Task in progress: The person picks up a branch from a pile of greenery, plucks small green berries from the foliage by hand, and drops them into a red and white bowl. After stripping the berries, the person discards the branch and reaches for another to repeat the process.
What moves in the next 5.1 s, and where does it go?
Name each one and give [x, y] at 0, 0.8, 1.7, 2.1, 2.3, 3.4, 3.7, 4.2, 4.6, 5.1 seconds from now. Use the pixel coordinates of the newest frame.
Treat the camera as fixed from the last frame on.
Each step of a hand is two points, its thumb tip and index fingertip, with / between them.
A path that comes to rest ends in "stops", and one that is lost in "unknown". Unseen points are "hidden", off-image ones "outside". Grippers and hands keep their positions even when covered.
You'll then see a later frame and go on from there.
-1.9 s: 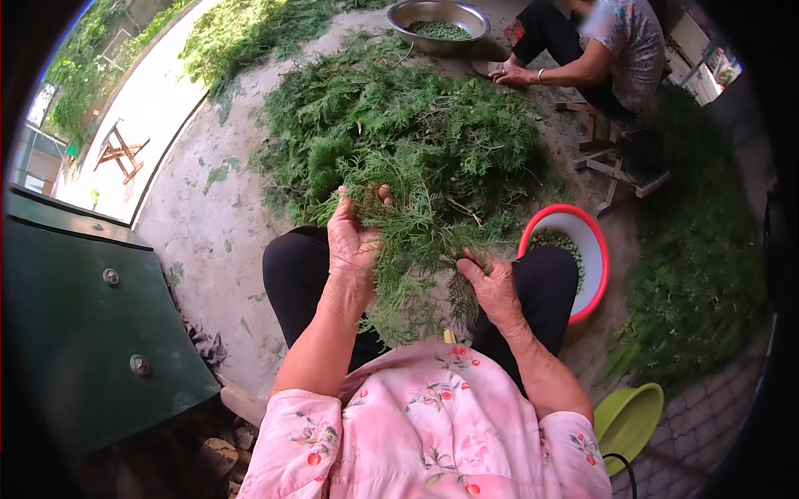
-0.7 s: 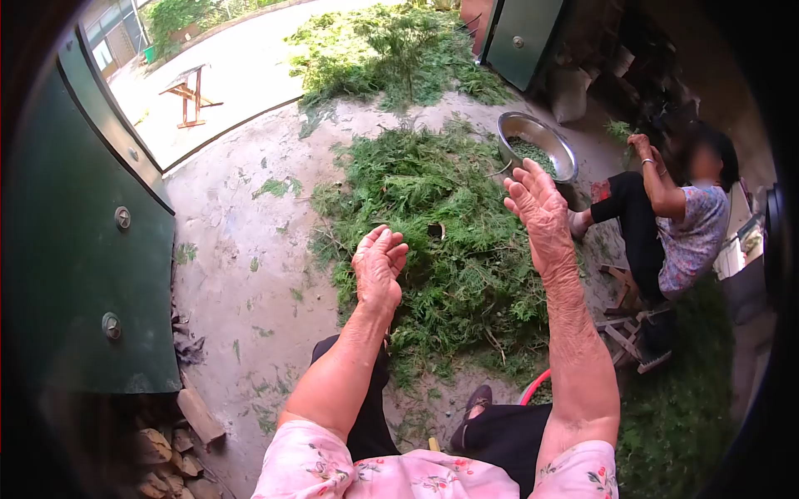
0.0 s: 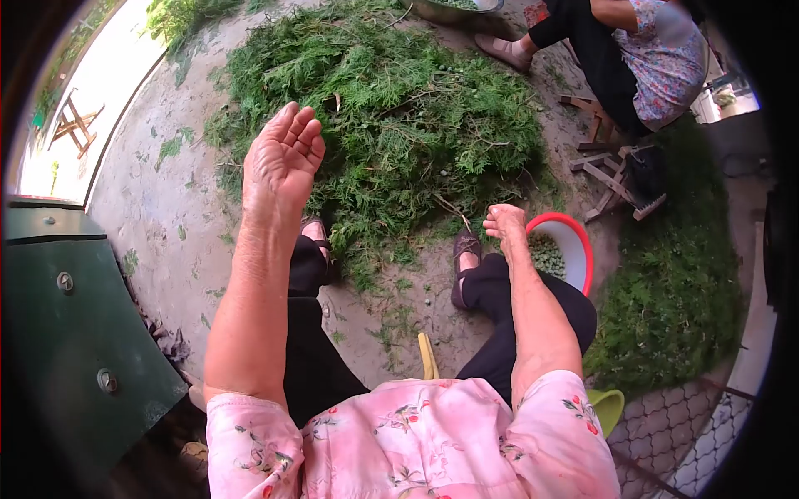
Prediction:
small thin cypress sprig: hidden [393, 161] [387, 131] [406, 140] [399, 139] hidden hidden hidden hidden hidden
cypress sprig with berry cluster and brown tuft: hidden hidden hidden hidden hidden [434, 130] [428, 128] [423, 100] [386, 112] [414, 116]
left hand: [287, 110]/[294, 106] [298, 107]/[303, 107] [372, 84]/[370, 75] [377, 93]/[381, 94] [369, 98]/[371, 101] [341, 85]/[341, 89] [353, 87]/[355, 89] [419, 122]/[413, 130] [401, 99]/[397, 100] [440, 119]/[436, 114]
right hand: [494, 207]/[489, 208] [396, 151]/[406, 154] [405, 151]/[403, 174] [424, 133]/[395, 158] [442, 135]/[420, 150] [459, 126]/[462, 125] [448, 127]/[446, 133] [471, 120]/[460, 126] [437, 148]/[425, 156] [460, 131]/[455, 102]

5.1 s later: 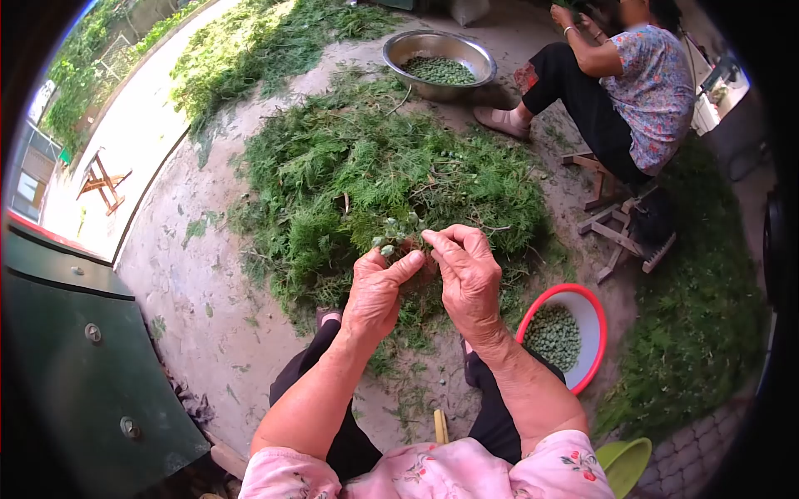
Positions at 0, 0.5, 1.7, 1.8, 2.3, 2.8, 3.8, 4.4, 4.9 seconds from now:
handful of small green berries: hidden hidden hidden hidden [447, 255] [456, 251] hidden [473, 244] [464, 250]
left hand: [419, 252]/[416, 245] [404, 240]/[402, 241] [415, 246]/[420, 250] [417, 249]/[421, 254] [420, 254]/[424, 255] [425, 257]/[429, 262] [430, 267]/[426, 276] [398, 237]/[405, 241] [391, 238]/[399, 241]
right hand: [438, 259]/[430, 235] [447, 240]/[449, 234] [446, 243]/[432, 232] [442, 246]/[431, 236] [456, 235]/[447, 230] [468, 231]/[448, 238] [442, 247]/[434, 247] [482, 227]/[472, 219] [441, 248]/[428, 251]

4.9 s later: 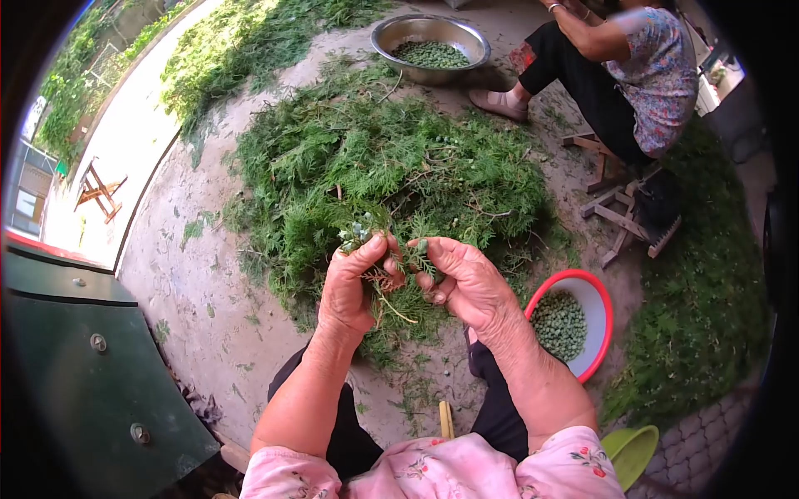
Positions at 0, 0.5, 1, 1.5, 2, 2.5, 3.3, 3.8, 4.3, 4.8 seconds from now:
cypress sprig with berry cluster and brown tuft: [377, 247] [397, 251] [394, 250] [395, 250] [383, 244] [389, 240] [406, 242] stops
handful of small green berries: [457, 245] [448, 251] [443, 256] [450, 252] [456, 248] [469, 260] [460, 250] [461, 260] [460, 249] [462, 248]
left hand: [377, 235]/[386, 238] [425, 262]/[417, 255] [419, 258]/[413, 253] [421, 259]/[415, 253] [409, 247]/[403, 236] [403, 244]/[405, 240] [414, 253]/[416, 248] [415, 253]/[418, 252] [421, 260]/[419, 260] [413, 252]/[417, 253]
right hand: [432, 244]/[418, 247] [432, 246]/[431, 241] [442, 238]/[438, 238] [426, 245]/[424, 245] [479, 214]/[446, 222] [469, 223]/[452, 225] [424, 244]/[429, 242] [461, 222]/[445, 227] [431, 241]/[433, 245] [438, 236]/[435, 236]

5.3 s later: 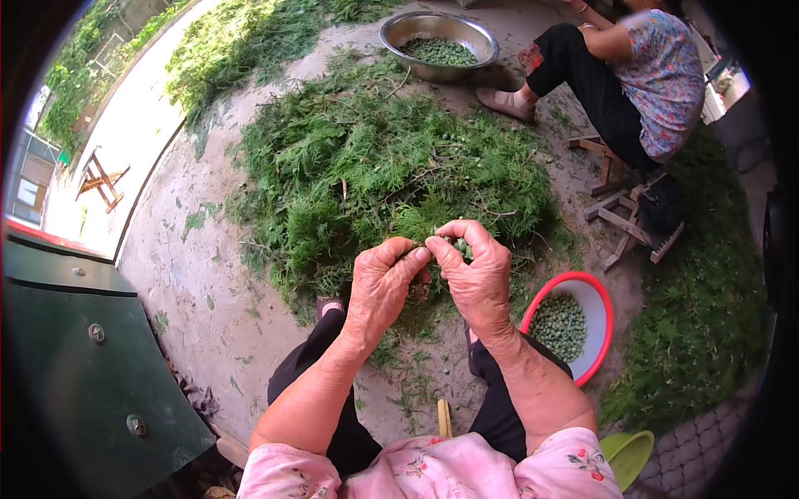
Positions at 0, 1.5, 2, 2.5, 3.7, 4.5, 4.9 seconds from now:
cypress sprig with berry cluster and brown tuft: [419, 243] [411, 239] [424, 245] [417, 254] [401, 258] [409, 277] hidden
handful of small green berries: [461, 248] [483, 240] [468, 262] [473, 253] [548, 258] hidden hidden
left hand: [428, 251]/[428, 260] [412, 242]/[416, 239] [431, 250]/[429, 254] [419, 248]/[415, 258] [370, 217]/[401, 223] [402, 264]/[407, 242] [431, 335]/[425, 333]
right hand: [433, 243]/[443, 238] [491, 205]/[479, 209] [449, 228]/[442, 228] [462, 216]/[464, 218] [546, 238]/[542, 233] [610, 318]/[610, 316] [532, 322]/[530, 309]

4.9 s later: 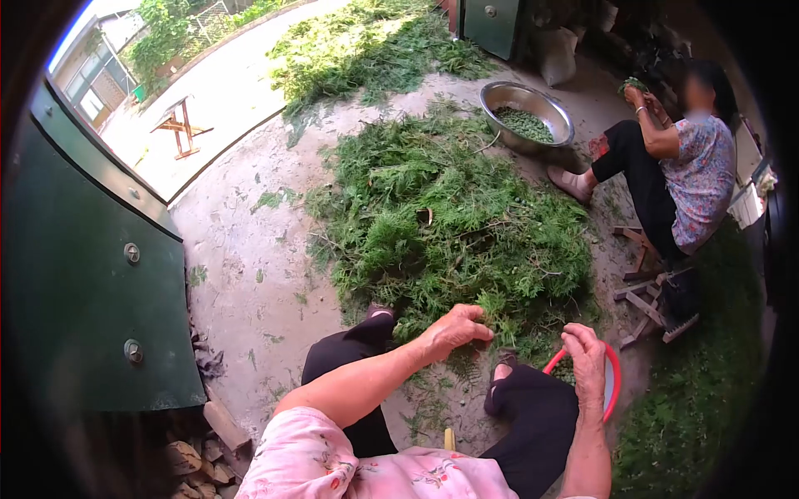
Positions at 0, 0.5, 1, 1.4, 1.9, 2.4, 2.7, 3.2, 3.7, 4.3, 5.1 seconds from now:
bushy cypress branch with brown stem: [390, 241] [390, 241] [390, 241] [390, 241] [390, 241] [390, 241] [395, 252] [429, 268] [457, 234] [469, 233] [475, 241]
left hand: [493, 333]/[487, 332] [311, 184]/[334, 181] [484, 284]/[488, 285] [473, 286]/[478, 285] [465, 281]/[472, 280] [456, 278]/[465, 279] [465, 285]/[472, 284] [450, 267]/[458, 263] [446, 248]/[460, 268] [466, 243]/[469, 242] [473, 247]/[479, 249]
right hand: [568, 339]/[568, 331] [532, 339]/[530, 332] [447, 319]/[453, 315] [385, 295]/[379, 284] [388, 292]/[387, 282] [364, 276]/[367, 254] [390, 286]/[395, 286] [453, 270]/[452, 267] [514, 229]/[507, 223] [526, 266]/[527, 263] [554, 233]/[549, 234]

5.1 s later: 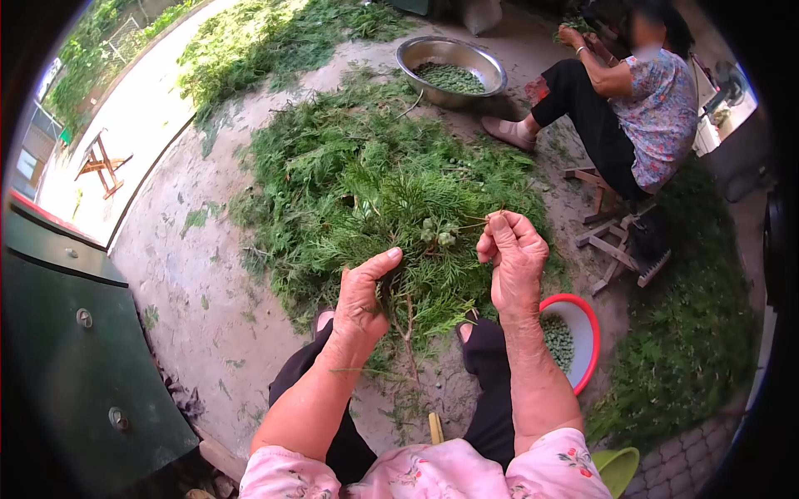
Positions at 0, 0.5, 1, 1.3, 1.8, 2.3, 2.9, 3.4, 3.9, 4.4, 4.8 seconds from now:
bushy cypress branch with brown stem: [399, 237] [388, 239] [397, 242] [392, 244] [387, 244] [386, 248] [388, 243] [390, 249] [369, 244] [386, 251] [383, 253]
handful of small green berries: [438, 232] [424, 232] [442, 238] [452, 241] [458, 236] [465, 231] [468, 240] [470, 247] [462, 254] [442, 262] [462, 247]
left hand: [395, 250]/[404, 248] [398, 256]/[397, 252] [419, 270]/[415, 258] [416, 265]/[414, 259] [415, 272]/[400, 245] [409, 266]/[407, 259] [418, 280]/[405, 255] [412, 273]/[394, 259] [392, 245]/[397, 249] [416, 257]/[423, 253] [404, 260]/[408, 260]
right hand: [497, 215]/[490, 216] [447, 259]/[445, 240] [442, 250]/[440, 232] [460, 234]/[451, 229] [424, 262]/[433, 234] [472, 222]/[469, 214] [440, 257]/[445, 245] [455, 240]/[453, 246] [479, 220]/[452, 232] [444, 240]/[426, 241] [464, 226]/[450, 222]

